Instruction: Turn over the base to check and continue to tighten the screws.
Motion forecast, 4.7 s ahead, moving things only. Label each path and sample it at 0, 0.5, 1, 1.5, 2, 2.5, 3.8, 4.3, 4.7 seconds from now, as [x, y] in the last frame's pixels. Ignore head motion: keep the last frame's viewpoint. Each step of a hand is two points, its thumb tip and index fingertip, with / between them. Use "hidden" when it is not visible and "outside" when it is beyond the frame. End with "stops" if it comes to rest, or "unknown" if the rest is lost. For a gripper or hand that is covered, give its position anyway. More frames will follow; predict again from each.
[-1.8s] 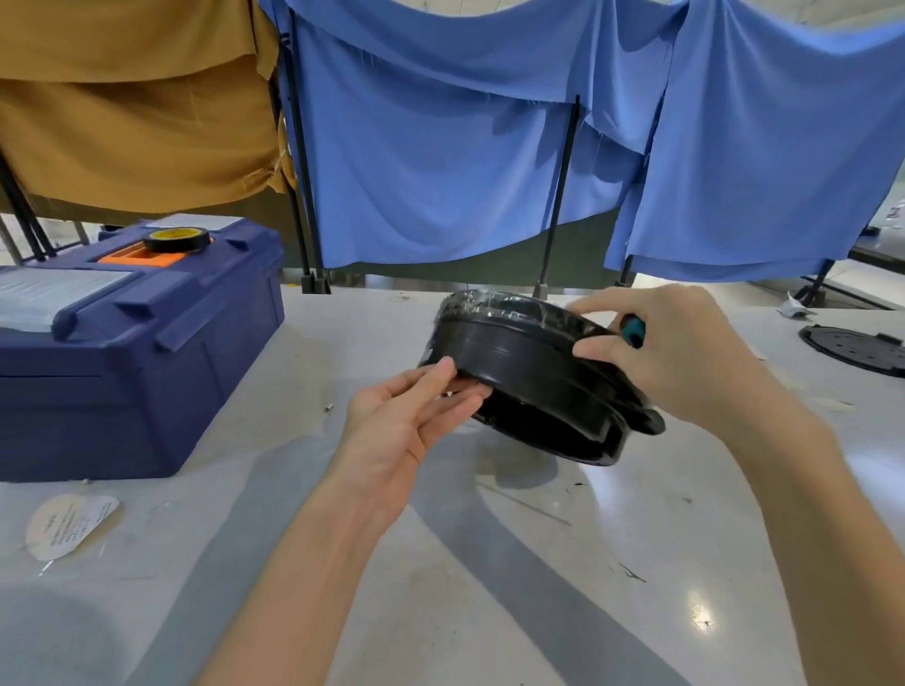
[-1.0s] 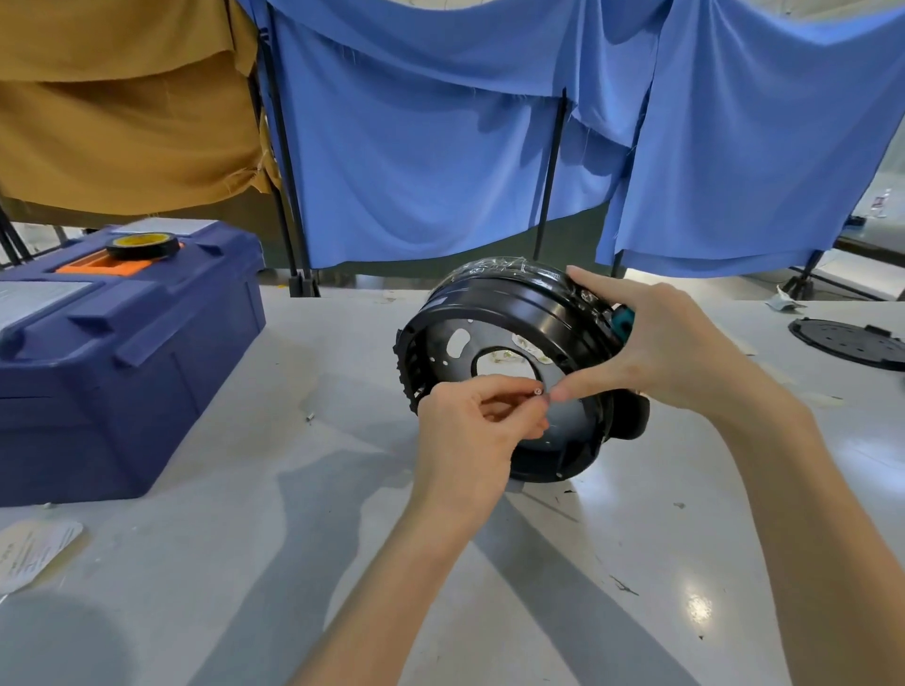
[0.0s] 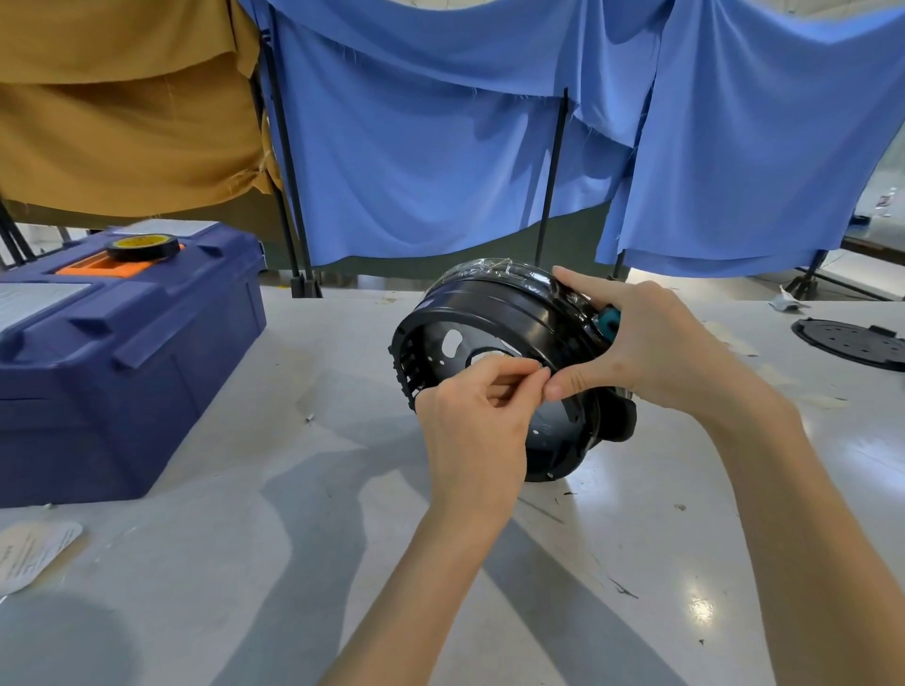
round black base with metal plate: [509, 368] [512, 368] [505, 372] [473, 386] [501, 442] [495, 448] [516, 440] [455, 393] [428, 365]
teal-handled screwdriver: [607, 324] [607, 326] [603, 330] [542, 382] [501, 487] [499, 509] [510, 436] [485, 435] [472, 455]
left hand: [542, 373]/[547, 373] [527, 373]/[535, 367] [531, 383]/[504, 376] [479, 451]/[473, 441] [462, 489]/[461, 505] [452, 473]/[459, 499] [444, 489]/[449, 495] [407, 454]/[408, 461] [398, 445]/[380, 428]
right hand: [539, 400]/[545, 267] [538, 403]/[545, 268] [528, 412]/[533, 269] [487, 446]/[475, 319] [489, 493]/[452, 451] [471, 500]/[449, 475] [549, 362]/[521, 388] [462, 414]/[519, 417] [468, 453]/[483, 449]

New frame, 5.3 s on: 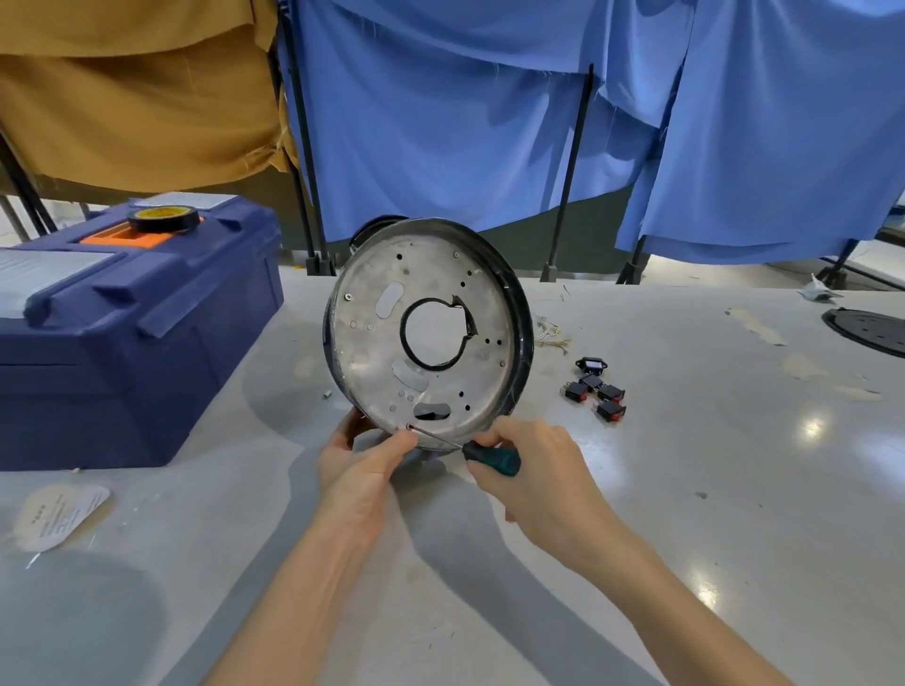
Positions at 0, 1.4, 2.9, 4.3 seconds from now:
round black base with metal plate: [430, 335] [432, 332] [419, 327] [476, 375]
teal-handled screwdriver: [481, 454] [510, 486] [482, 493] [514, 394]
left hand: [424, 440]/[389, 403] [429, 451]/[388, 406] [436, 439]/[381, 403] [450, 435]/[438, 438]
right hand: [473, 455]/[477, 460] [467, 481]/[490, 470] [446, 498]/[470, 484] [498, 403]/[494, 390]

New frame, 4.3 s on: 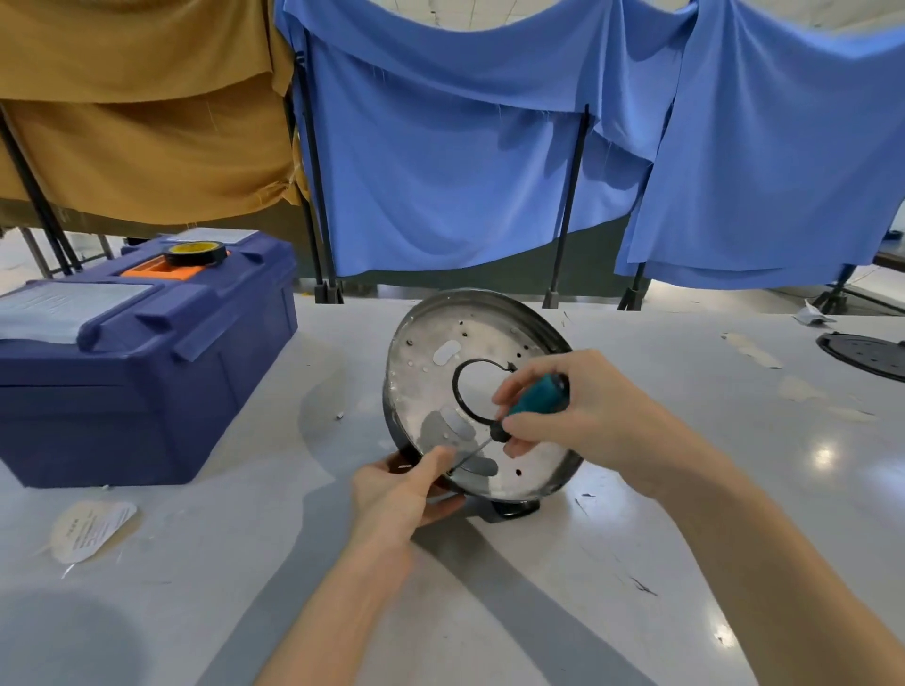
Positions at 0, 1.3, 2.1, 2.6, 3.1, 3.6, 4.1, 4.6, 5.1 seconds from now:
round black base with metal plate: [481, 397] [549, 505] [546, 522] [538, 535] stops
teal-handled screwdriver: [516, 414] [485, 434] [482, 461] [485, 456] [448, 462] [473, 461] [466, 472] [460, 471] [474, 467]
left hand: [457, 454]/[446, 457] [453, 529]/[455, 540] [427, 557]/[446, 559] [501, 549]/[488, 448] [442, 474]/[470, 451] [487, 472]/[501, 456] [486, 495]/[494, 484] [483, 483]/[502, 485] [488, 477]/[518, 478]
right hand: [501, 422]/[498, 410] [460, 411]/[484, 415] [455, 433]/[485, 441] [441, 442]/[475, 446] [459, 412]/[444, 377] [450, 424]/[483, 389] [430, 431]/[434, 424] [422, 420]/[434, 425] [433, 406]/[442, 425]

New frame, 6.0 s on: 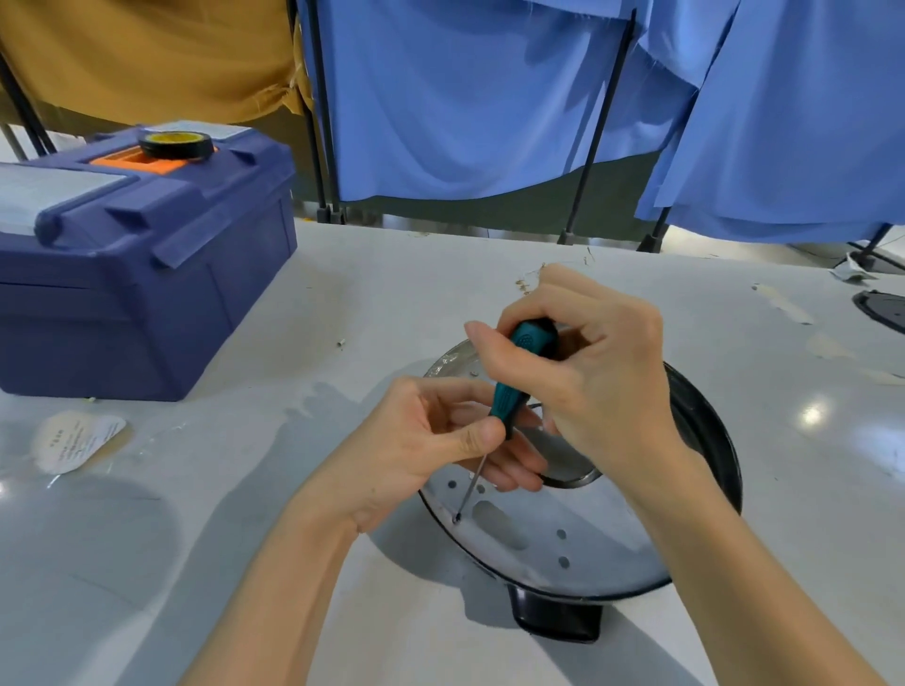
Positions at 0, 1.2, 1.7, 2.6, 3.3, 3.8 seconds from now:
teal-handled screwdriver: [506, 407] [495, 394] [487, 397] [494, 398] [498, 395] [488, 400]
left hand: [514, 414]/[543, 407] [515, 408]/[537, 396] [522, 410]/[534, 391] [510, 420]/[518, 406] [523, 443]/[514, 386] [511, 411]/[520, 394]
right hand: [474, 328]/[504, 348] [452, 323]/[488, 344] [442, 336]/[477, 353] [460, 323]/[466, 338] [460, 321]/[493, 339] [437, 343]/[515, 363]

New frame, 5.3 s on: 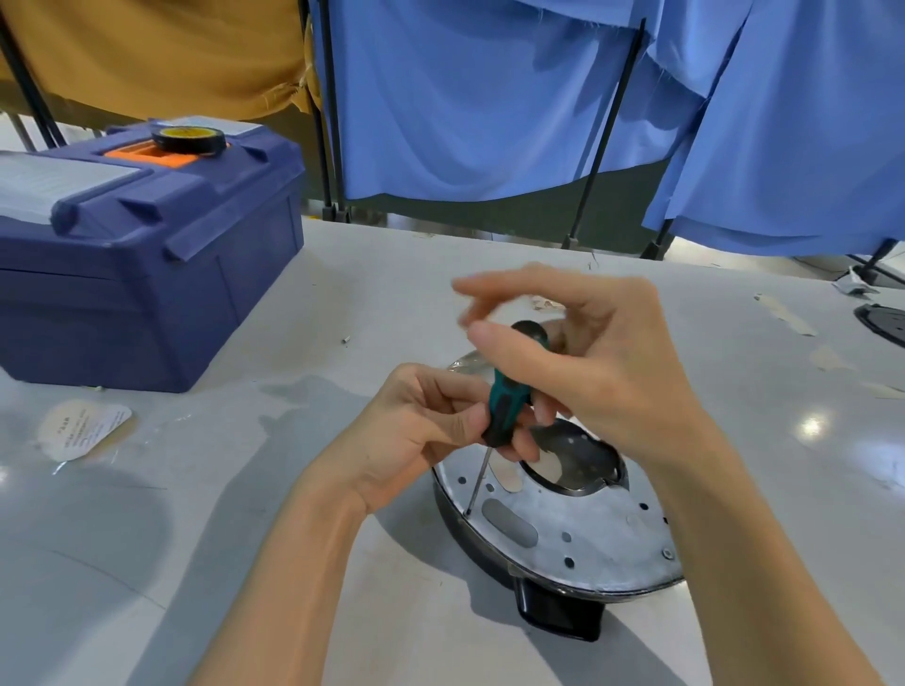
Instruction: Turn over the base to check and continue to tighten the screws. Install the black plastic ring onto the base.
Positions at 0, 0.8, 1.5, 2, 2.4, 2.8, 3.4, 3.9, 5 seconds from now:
round black base with metal plate: [571, 484] [571, 484] [571, 484] [571, 484] [571, 484] [571, 484] [573, 471] [513, 463] [509, 462]
teal-handled screwdriver: [505, 406] [505, 406] [508, 400] [513, 407] [514, 403] [593, 365] [687, 381] [617, 367] [680, 417]
left hand: [501, 409]/[532, 414] [501, 412]/[525, 405] [526, 420]/[549, 405] [520, 414]/[536, 400] [503, 382]/[544, 410] [493, 351]/[539, 379] [469, 360]/[465, 345] [439, 369]/[432, 368] [441, 365]/[436, 367]
right hand: [473, 327]/[472, 336] [461, 329]/[464, 345] [485, 316]/[495, 335] [449, 335]/[512, 372] [462, 325]/[519, 363] [597, 251]/[609, 327] [631, 372]/[657, 409] [570, 359]/[608, 390] [601, 341]/[609, 372]

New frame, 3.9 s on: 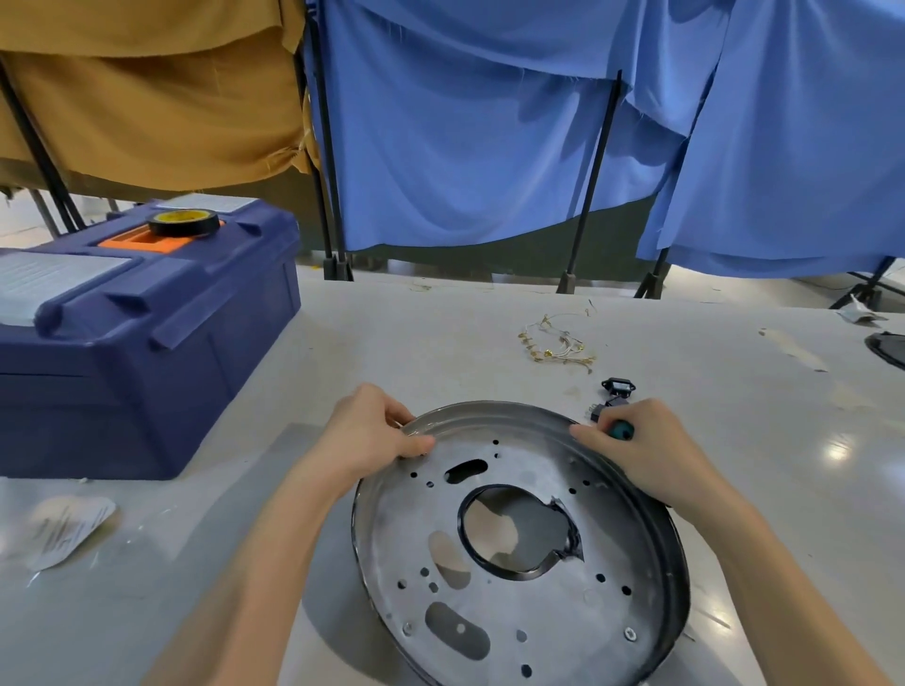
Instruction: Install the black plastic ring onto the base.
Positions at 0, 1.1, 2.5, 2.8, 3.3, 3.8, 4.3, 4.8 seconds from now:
round black base with metal plate: [519, 546] [514, 546] [529, 466] [529, 467] [519, 403] [507, 355] [453, 370] [459, 397]
teal-handled screwdriver: [622, 431] [695, 488] [685, 507] [683, 505] [670, 512] [654, 511] [536, 494] [519, 489]
left hand: [436, 442]/[427, 442] [437, 439]/[431, 440] [437, 478]/[426, 472] [438, 473]/[426, 474] [416, 355]/[431, 353] [429, 316]/[389, 234] [410, 416]/[423, 379] [419, 400]/[440, 405]
right hand: [572, 424]/[615, 457] [603, 405]/[614, 437] [633, 447]/[649, 462] [630, 445]/[642, 461] [609, 440]/[644, 453] [601, 419]/[593, 445] [473, 502]/[483, 495] [491, 493]/[503, 487]

